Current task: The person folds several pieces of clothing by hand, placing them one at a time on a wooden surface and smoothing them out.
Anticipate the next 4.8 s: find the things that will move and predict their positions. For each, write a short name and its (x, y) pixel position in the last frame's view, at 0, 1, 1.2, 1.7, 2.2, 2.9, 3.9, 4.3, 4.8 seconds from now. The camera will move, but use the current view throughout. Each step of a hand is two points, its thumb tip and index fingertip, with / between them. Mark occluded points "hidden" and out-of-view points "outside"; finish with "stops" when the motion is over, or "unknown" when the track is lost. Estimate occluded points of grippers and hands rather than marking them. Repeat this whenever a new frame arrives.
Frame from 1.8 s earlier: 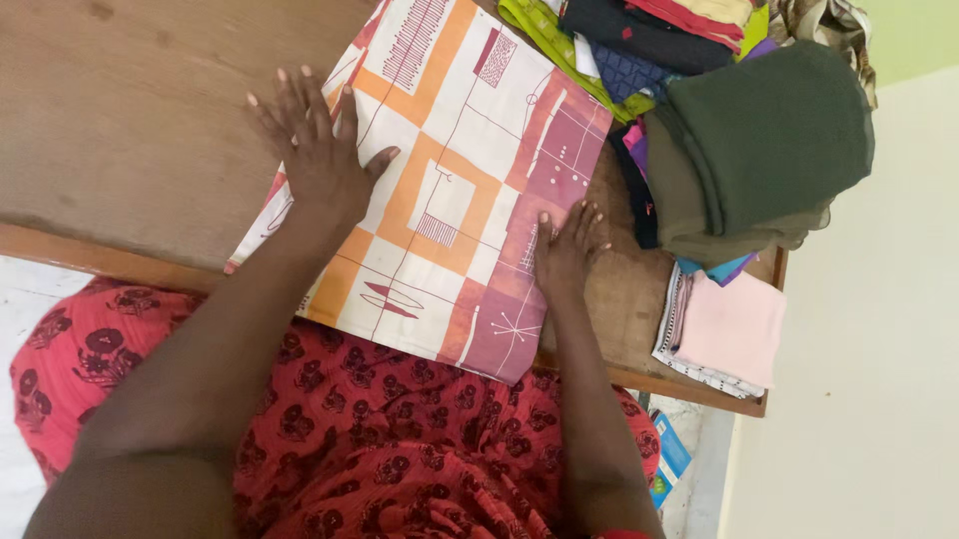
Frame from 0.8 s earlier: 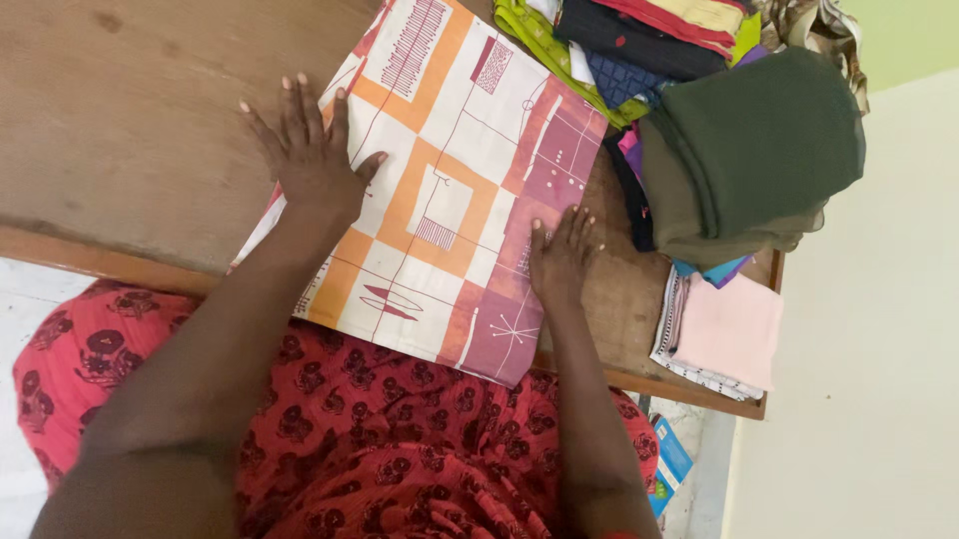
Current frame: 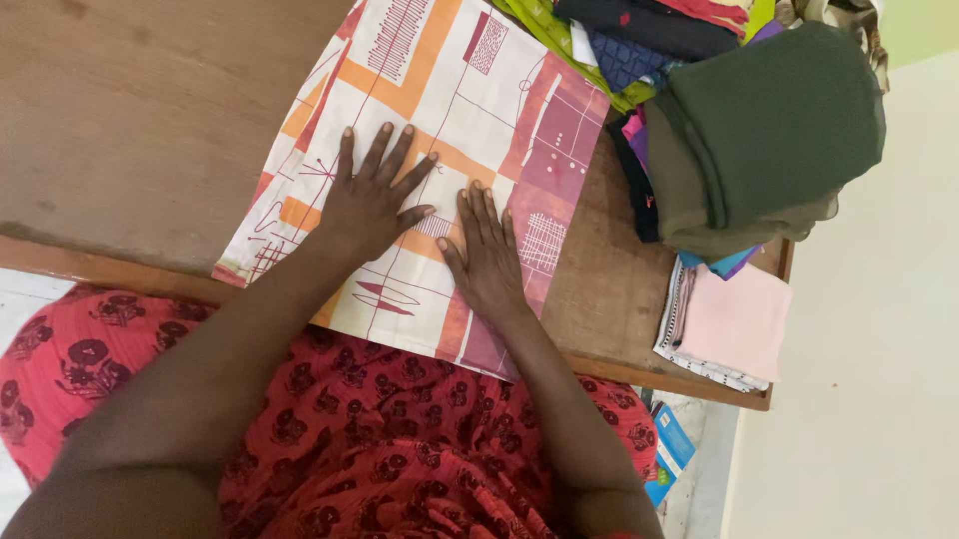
white, orange and pink patterned cloth: (432, 189) (432, 189) (432, 189) (432, 189) (432, 189) (432, 189) (446, 181) (510, 124) (539, 121)
left hand: (433, 211)/(433, 154) (400, 179)/(375, 113) (399, 185)/(421, 138) (406, 205)/(447, 192) (347, 157)/(360, 102) (324, 132)/(307, 74) (380, 99)/(381, 109) (372, 10)/(372, 30) (391, 29)/(365, 15)
right hand: (440, 240)/(465, 191) (467, 221)/(495, 179) (467, 221)/(495, 180) (466, 221)/(494, 180) (468, 222)/(495, 180) (515, 204)/(566, 178) (571, 214)/(571, 213) (737, 201)/(772, 183) (741, 220)/(776, 191)

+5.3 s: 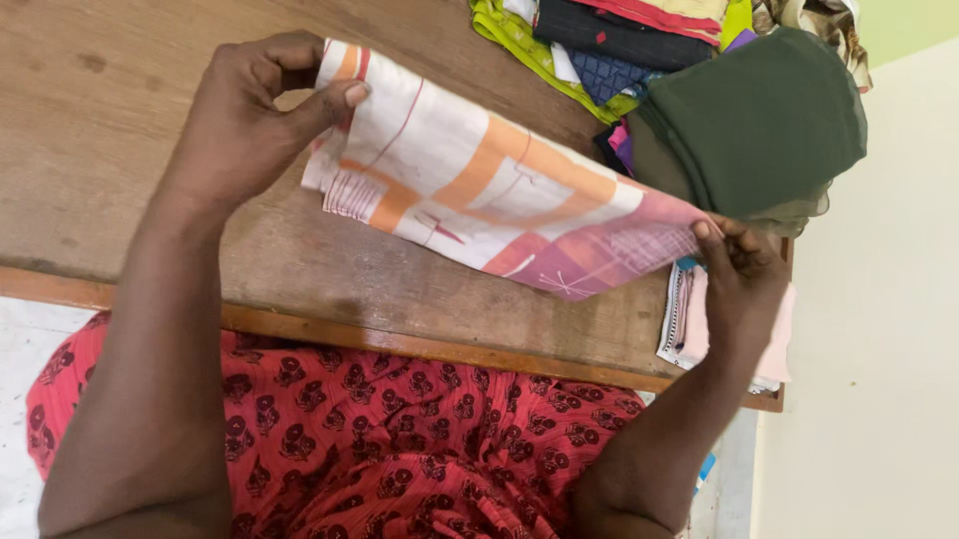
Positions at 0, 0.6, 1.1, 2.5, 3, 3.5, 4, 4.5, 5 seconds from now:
white, orange and pink patterned cloth: (494, 183) (481, 222) (508, 262) (433, 202) (430, 207) (460, 200) (442, 225) stops
left hand: (362, 94)/(361, 85) (353, 175)/(355, 163) (163, 188)/(238, 175) (404, 178)/(401, 128) (368, 165)/(358, 150) (374, 142)/(360, 95) (449, 252)/(441, 193) (385, 207)/(368, 148) (355, 242)/(340, 184)
right hand: (703, 222)/(709, 220) (644, 288)/(646, 282) (828, 300)/(816, 299) (505, 241)/(508, 213) (547, 220)/(559, 195) (597, 192)/(612, 167) (464, 228)/(479, 190) (508, 220)/(526, 184) (508, 282)/(528, 245)

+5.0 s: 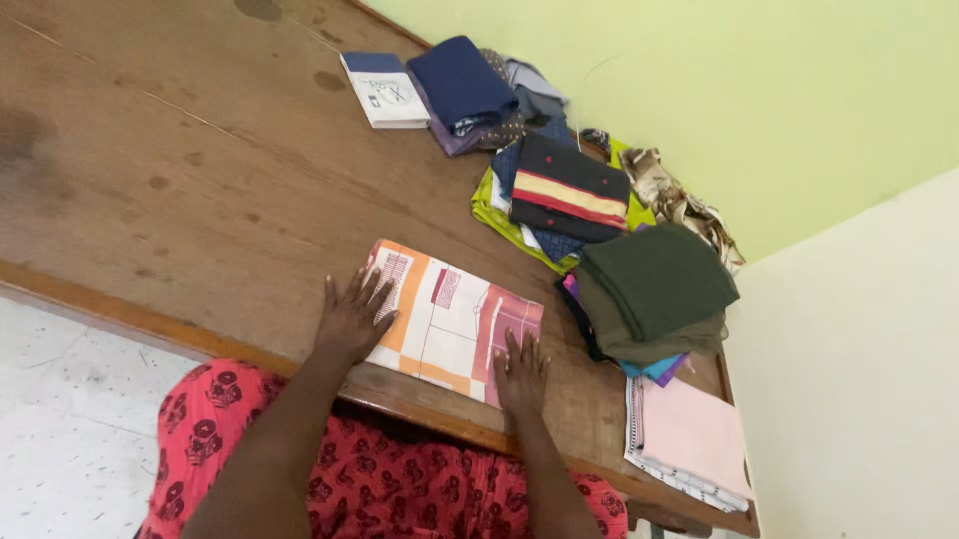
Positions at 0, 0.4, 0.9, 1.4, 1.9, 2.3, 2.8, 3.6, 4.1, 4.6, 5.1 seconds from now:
left hand: (395, 318)/(389, 283) (392, 332)/(389, 294) (398, 336)/(390, 295) (381, 218)/(341, 170) (422, 250)/(396, 205) (429, 262)/(406, 222) (446, 306)/(431, 265) (434, 322)/(427, 284) (412, 297)/(390, 256) (450, 333)/(448, 298) (417, 300)/(406, 271)
right hand: (497, 356)/(511, 332) (502, 372)/(518, 344) (504, 371)/(523, 344) (505, 354)/(520, 333) (484, 351)/(494, 330) (485, 352)/(493, 330) (476, 346)/(490, 317) (482, 339)/(492, 314) (499, 329)/(526, 318) (470, 332)/(482, 309) (507, 334)/(529, 320)

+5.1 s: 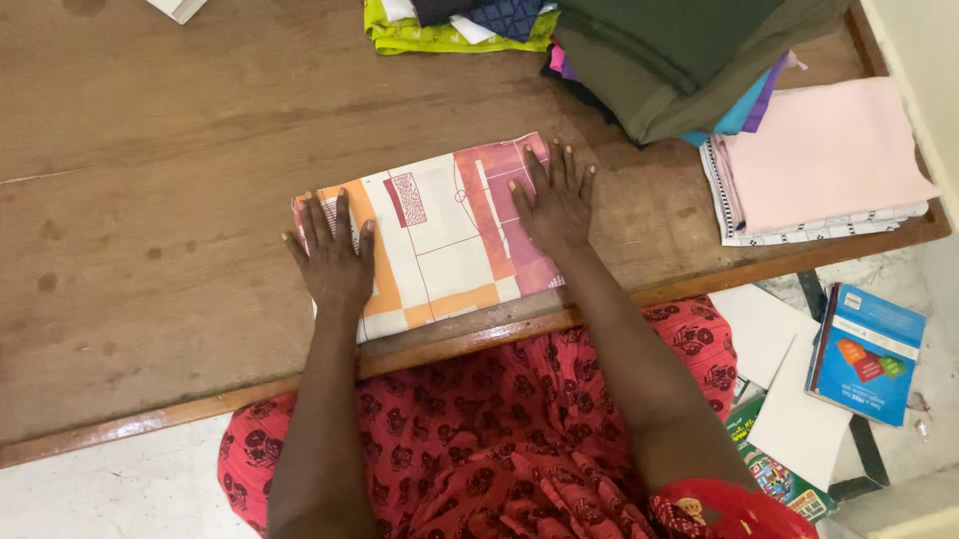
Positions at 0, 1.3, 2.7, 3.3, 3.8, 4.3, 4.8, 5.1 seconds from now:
white, orange and pink patterned cloth: (432, 237) (418, 230) (410, 240) (408, 242) (410, 228) stops
left hand: (371, 224)/(338, 193) (318, 288)/(337, 305) (380, 253)/(404, 206) (273, 292)/(288, 308) (321, 235)/(285, 239) (295, 262)/(277, 255) (456, 256)/(433, 216) (423, 243)/(386, 205)
right hand: (511, 187)/(533, 145) (561, 217)/(550, 219) (457, 310)/(416, 299) (443, 258)/(428, 239) (444, 274)/(433, 236) (473, 210)/(498, 164) (440, 262)/(443, 213) (462, 230)/(469, 188)

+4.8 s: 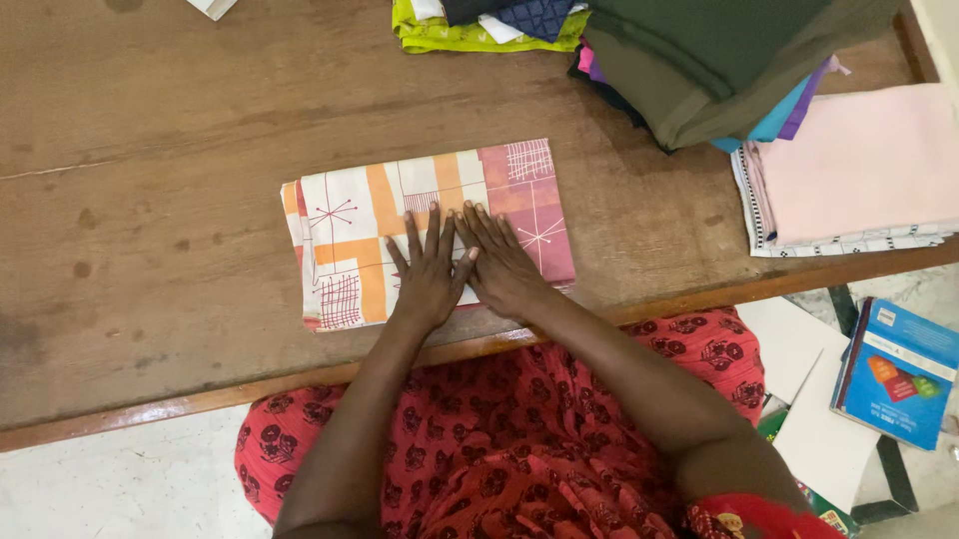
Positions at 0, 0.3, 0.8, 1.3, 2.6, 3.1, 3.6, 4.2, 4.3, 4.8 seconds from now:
left hand: (471, 253)/(449, 213) (438, 240)/(403, 202) (406, 237)/(354, 202) (419, 285)/(394, 239) (491, 308)/(453, 245) (466, 287)/(436, 238) (412, 291)/(352, 233) (430, 318)/(383, 259) (423, 315)/(385, 259) (439, 237)/(404, 191)
right hand: (455, 259)/(459, 211) (478, 228)/(485, 185) (505, 207)/(526, 165) (503, 248)/(504, 206) (455, 275)/(452, 226) (519, 212)/(533, 171) (548, 196)/(562, 161) (576, 193)/(586, 159) (589, 201)/(603, 166) (447, 261)/(444, 215)

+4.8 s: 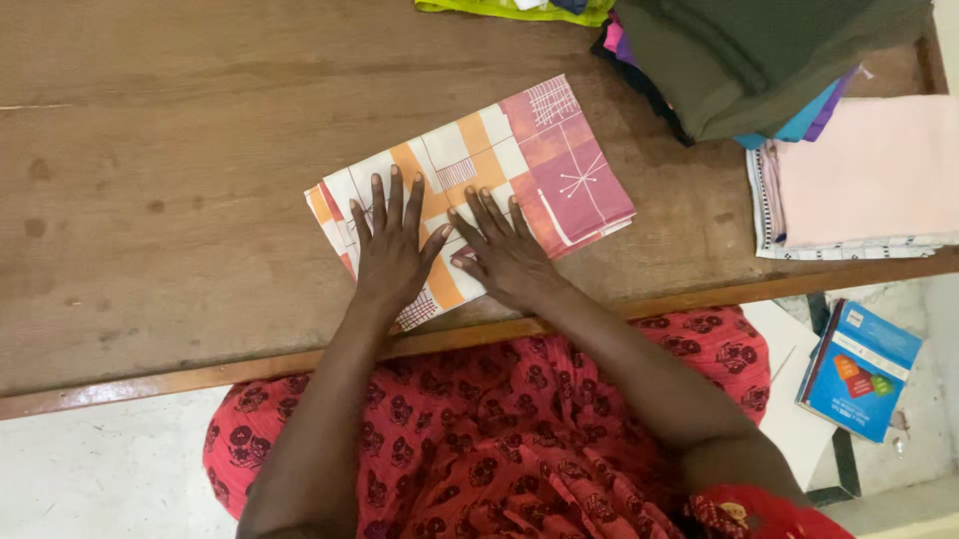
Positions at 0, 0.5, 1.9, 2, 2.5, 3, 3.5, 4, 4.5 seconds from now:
white, orange and pink patterned cloth: (470, 201) (470, 201) (470, 201) (470, 201) (470, 201) (470, 201) (438, 204) (434, 200) (436, 239)
left hand: (448, 231)/(413, 178) (405, 213)/(360, 168) (432, 266)/(411, 194) (462, 284)/(453, 226) (460, 262)/(418, 210) (357, 226)/(274, 194) (357, 231)/(299, 200) (347, 222)/(325, 205) (327, 259)/(302, 214)
right hand: (456, 258)/(454, 207) (500, 204)/(511, 159) (469, 251)/(461, 207) (462, 269)/(450, 224) (482, 234)/(516, 183) (526, 195)/(574, 156) (532, 215)/(595, 147) (539, 211)/(569, 169) (550, 203)/(558, 174)

